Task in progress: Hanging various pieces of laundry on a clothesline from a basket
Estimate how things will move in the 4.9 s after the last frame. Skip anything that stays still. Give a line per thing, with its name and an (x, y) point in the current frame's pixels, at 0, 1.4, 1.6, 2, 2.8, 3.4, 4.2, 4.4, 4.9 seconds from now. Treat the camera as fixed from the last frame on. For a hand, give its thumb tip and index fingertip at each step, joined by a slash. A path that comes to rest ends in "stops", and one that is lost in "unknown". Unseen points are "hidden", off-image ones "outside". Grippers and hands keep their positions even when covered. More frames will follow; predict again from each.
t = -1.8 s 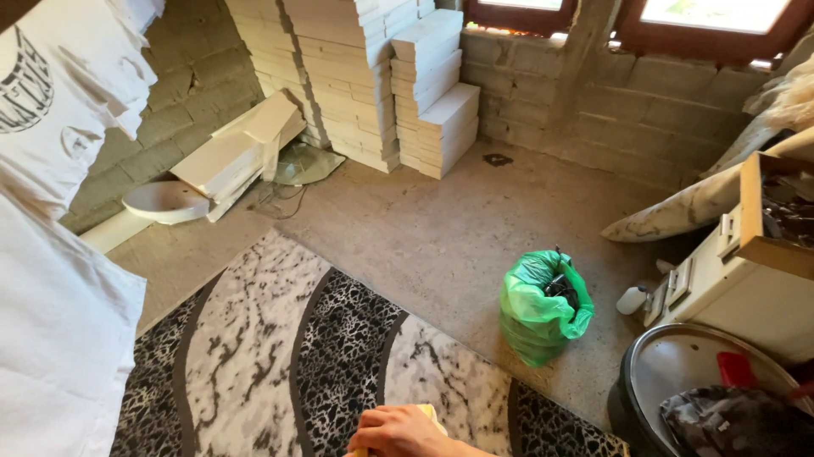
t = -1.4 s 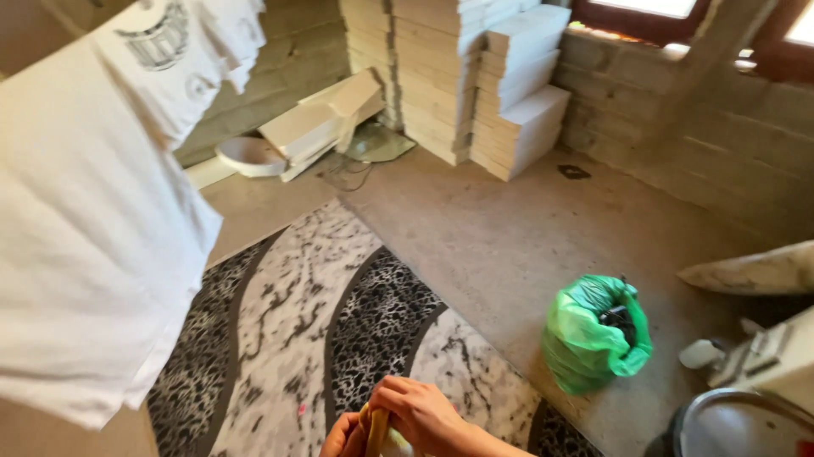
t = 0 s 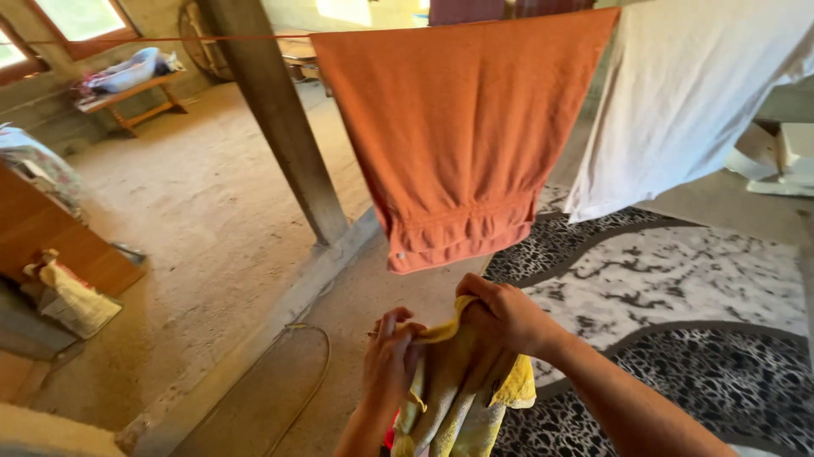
yellow striped towel: (458, 387) (354, 256) (338, 241) (285, 192) (176, 164) (193, 183) (189, 209) (197, 209) (181, 203)
left hand: (420, 343)/(424, 332) (190, 234)/(162, 181) (191, 220)/(164, 167) (170, 190)/(121, 172) outside (56, 95)/(24, 90) (10, 211)/outside (35, 215)/(28, 207) outside
right hand: (471, 309)/(463, 306) (419, 142)/(421, 134) (425, 145)/(433, 146) (383, 80)/(384, 6) (297, 23)/outside (240, 78)/(237, 45) (287, 143)/(291, 131) (275, 163)/(285, 156) (304, 160)/(297, 148)

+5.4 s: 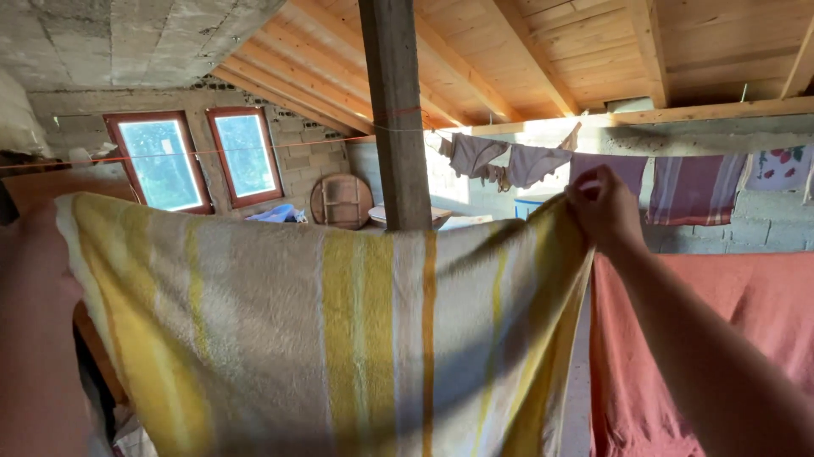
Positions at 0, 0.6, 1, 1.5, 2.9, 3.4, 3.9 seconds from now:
yellow striped towel: (331, 336) (318, 362) (326, 375) (320, 353) (343, 387) (356, 386) (356, 386)
left hand: (47, 200)/(61, 206) (89, 243)/(77, 253) (120, 304)/(113, 336) (42, 275)/(63, 288) (101, 303)/(116, 292) outside outside
right hand: (569, 191)/(577, 187) (544, 262)/(549, 264) (544, 326)/(555, 316) (575, 289)/(568, 288) (597, 306)/(602, 311) (570, 454)/(572, 452) outside

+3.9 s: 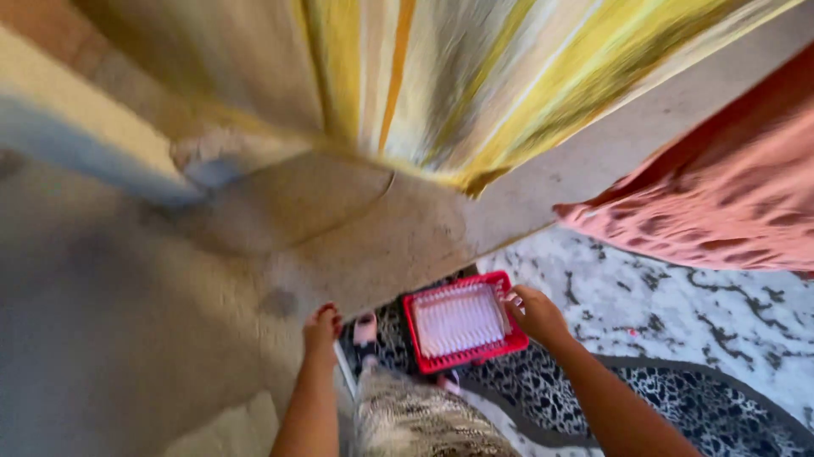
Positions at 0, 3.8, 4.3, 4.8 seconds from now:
red plastic basket: (463, 321) (83, 236) outside outside
pale pink towel: (459, 320) (109, 245) outside outside
right hand: (508, 305)/(508, 298) (197, 214)/(205, 218) (86, 219)/(91, 222) outside

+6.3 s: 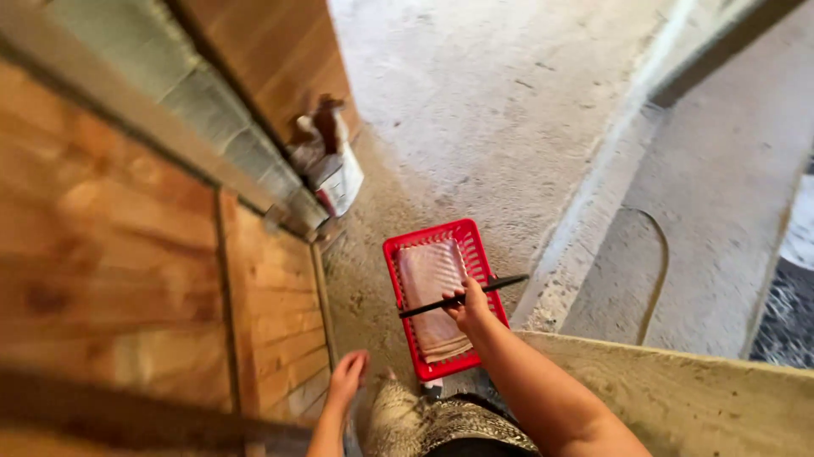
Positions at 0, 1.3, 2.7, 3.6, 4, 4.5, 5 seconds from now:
red plastic basket: (444, 298) (474, 126) outside outside outside outside outside
pale pink towel: (436, 297) (463, 124) outside outside outside outside outside
left hand: (362, 355)/(366, 350) (422, 129)/(425, 133) (436, 28)/(433, 25) (488, 14)/(479, 17) outside outside outside
right hand: (465, 279)/(463, 283) (493, 125)/(496, 134) outside outside outside outside outside

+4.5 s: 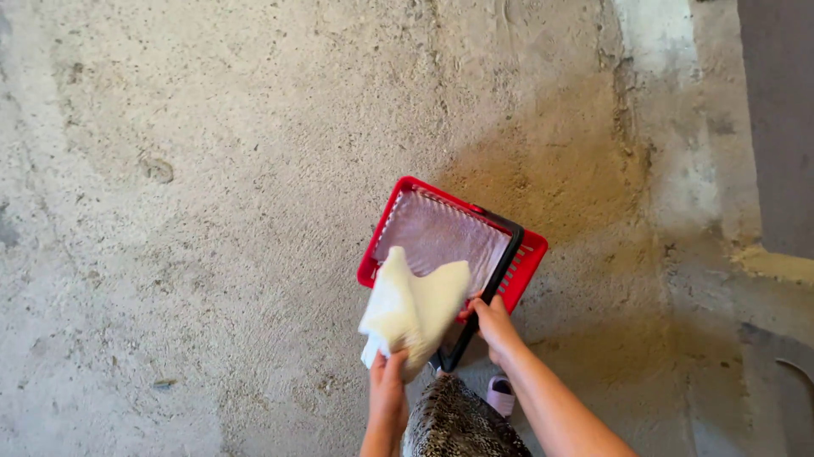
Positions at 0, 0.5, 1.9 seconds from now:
red plastic basket: (452, 256) (447, 246) (518, 387)
pale pink towel: (441, 239) (436, 240) (503, 382)
small cream-white cloth: (410, 311) (353, 327) outside
left hand: (408, 352)/(400, 328) (347, 376)/(338, 361) (660, 407)/(673, 362)
right hand: (474, 304)/(475, 298) (474, 281)/(481, 285) outside

